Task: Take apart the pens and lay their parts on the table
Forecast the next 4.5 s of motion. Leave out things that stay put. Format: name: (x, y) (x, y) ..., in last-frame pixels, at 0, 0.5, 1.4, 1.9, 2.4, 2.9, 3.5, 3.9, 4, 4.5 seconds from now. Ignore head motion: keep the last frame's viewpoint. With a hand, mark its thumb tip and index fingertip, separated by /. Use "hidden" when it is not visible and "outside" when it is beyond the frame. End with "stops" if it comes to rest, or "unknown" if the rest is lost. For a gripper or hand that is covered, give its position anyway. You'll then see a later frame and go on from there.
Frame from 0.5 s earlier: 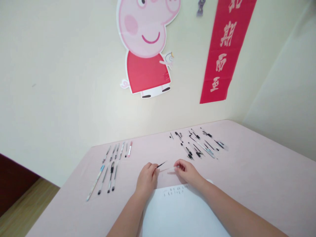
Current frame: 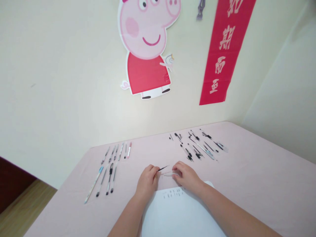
black ink refill: (160, 169) (162, 172) (160, 170) (160, 171) (161, 170) (165, 170) (167, 173) (168, 173) (170, 174) (171, 168)
left hand: (159, 172)/(162, 172) (160, 174)/(164, 174) (158, 172)/(162, 173) (159, 173)/(162, 171) (159, 174)/(161, 172) (164, 174)/(163, 176) (166, 176)/(166, 177) (168, 177)/(165, 173) (168, 179)/(166, 174) (165, 176)/(161, 172)
right hand: (176, 176)/(173, 172) (174, 171)/(171, 168) (176, 170)/(174, 171) (177, 168)/(173, 169) (177, 167)/(174, 167) (171, 170)/(169, 168) (169, 173)/(167, 171) (168, 176)/(167, 174) (168, 176)/(167, 174) (174, 166)/(173, 165)

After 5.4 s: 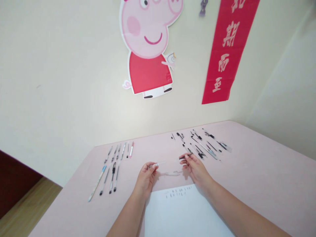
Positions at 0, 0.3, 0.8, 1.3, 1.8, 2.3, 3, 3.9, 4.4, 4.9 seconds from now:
black ink refill: (185, 157) (182, 159) (177, 166) (174, 169) (170, 169) (169, 171) (168, 173) (173, 170) stops
white pen upper barrel: (154, 165) (153, 165) (155, 167) (155, 167) (158, 167) (160, 169) (159, 166) (156, 168) (161, 172) (164, 175)
left hand: (156, 166)/(154, 164) (155, 165)/(152, 164) (158, 166)/(156, 166) (158, 166)/(156, 166) (159, 167)/(157, 165) (162, 169)/(160, 165) (160, 166)/(155, 161) (156, 165)/(154, 162) (165, 170)/(162, 170) (167, 172)/(162, 174)
right hand: (185, 155)/(183, 157) (181, 161)/(177, 154) (178, 168)/(173, 166) (180, 168)/(175, 167) (175, 170)/(170, 164) (172, 171)/(170, 169) (169, 175)/(168, 172) (177, 171)/(170, 170) (176, 169)/(170, 167) (178, 167)/(175, 167)

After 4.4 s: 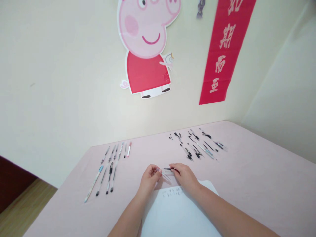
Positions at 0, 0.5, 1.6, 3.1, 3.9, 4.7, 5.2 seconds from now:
white pen upper barrel: (159, 172) (161, 175) (165, 173) (169, 168) hidden hidden hidden
left hand: (162, 170)/(159, 170) (164, 172)/(160, 174) (163, 170)/(160, 176) (167, 180)/(170, 184) (166, 179)/(168, 181) stops
right hand: (173, 169)/(168, 167) (175, 167)/(172, 167) (168, 177)/(166, 172) (172, 176)/(169, 166) (171, 174)/(162, 171) (174, 158)/(169, 152) (178, 155)/(173, 147)

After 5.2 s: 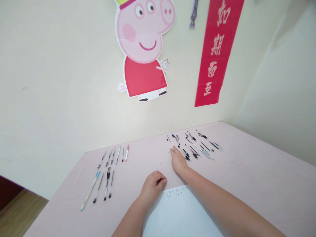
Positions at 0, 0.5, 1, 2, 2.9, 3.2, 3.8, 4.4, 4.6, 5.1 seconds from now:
right hand: (176, 157)/(171, 149) (173, 157)/(170, 152) (164, 161)/(163, 162) (177, 156)/(178, 156) (173, 160)/(172, 157) (170, 166)/(168, 156) (169, 163)/(171, 152) (169, 163)/(170, 153) (169, 163)/(169, 153) (163, 179)/(158, 169)

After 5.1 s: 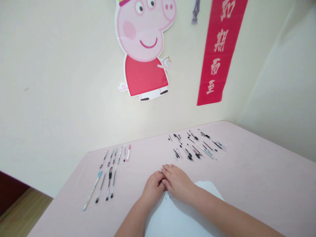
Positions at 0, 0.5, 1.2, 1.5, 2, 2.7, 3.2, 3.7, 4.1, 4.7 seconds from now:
pink and white pen: (129, 153) (129, 153) (129, 153) (129, 153) (129, 153) (131, 151) (155, 160) (168, 172) (163, 177) (164, 178)
left hand: (164, 182)/(168, 184) (164, 184)/(169, 184) (164, 184)/(170, 184) (165, 181)/(169, 182) (146, 165)/(147, 163) (137, 156)/(134, 156) (153, 167)/(153, 167) (166, 180)/(164, 175) (162, 179)/(162, 177) (164, 179)/(162, 184)
right hand: (165, 179)/(160, 169) (165, 184)/(160, 173) (165, 184)/(159, 173) (165, 184)/(160, 172) (165, 184)/(161, 170) (165, 184)/(161, 170) (166, 176)/(162, 168) (174, 164)/(171, 164) (173, 165)/(170, 166) (172, 167)/(171, 169)

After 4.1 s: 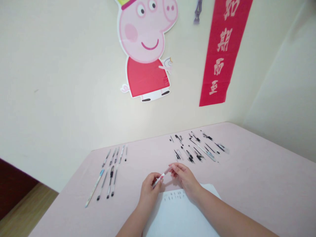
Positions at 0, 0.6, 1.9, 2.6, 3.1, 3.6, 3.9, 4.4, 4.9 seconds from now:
pink and white pen: (161, 178) (162, 179) (164, 179) (159, 171) (155, 173) stops
left hand: (162, 180)/(162, 178) (163, 180)/(162, 185) (164, 180)/(162, 184) (157, 175)/(153, 167) (155, 173)/(154, 170) (155, 174)/(155, 171) (156, 174)/(156, 172) (155, 172)/(155, 174) (155, 172)/(154, 172)
right hand: (173, 166)/(170, 168) (172, 168)/(170, 170) (172, 168)/(173, 172) (175, 165)/(172, 165) (168, 172)/(169, 179) (169, 171)/(171, 184) (169, 172)/(173, 185) (167, 176)/(172, 186) (169, 172)/(169, 183)

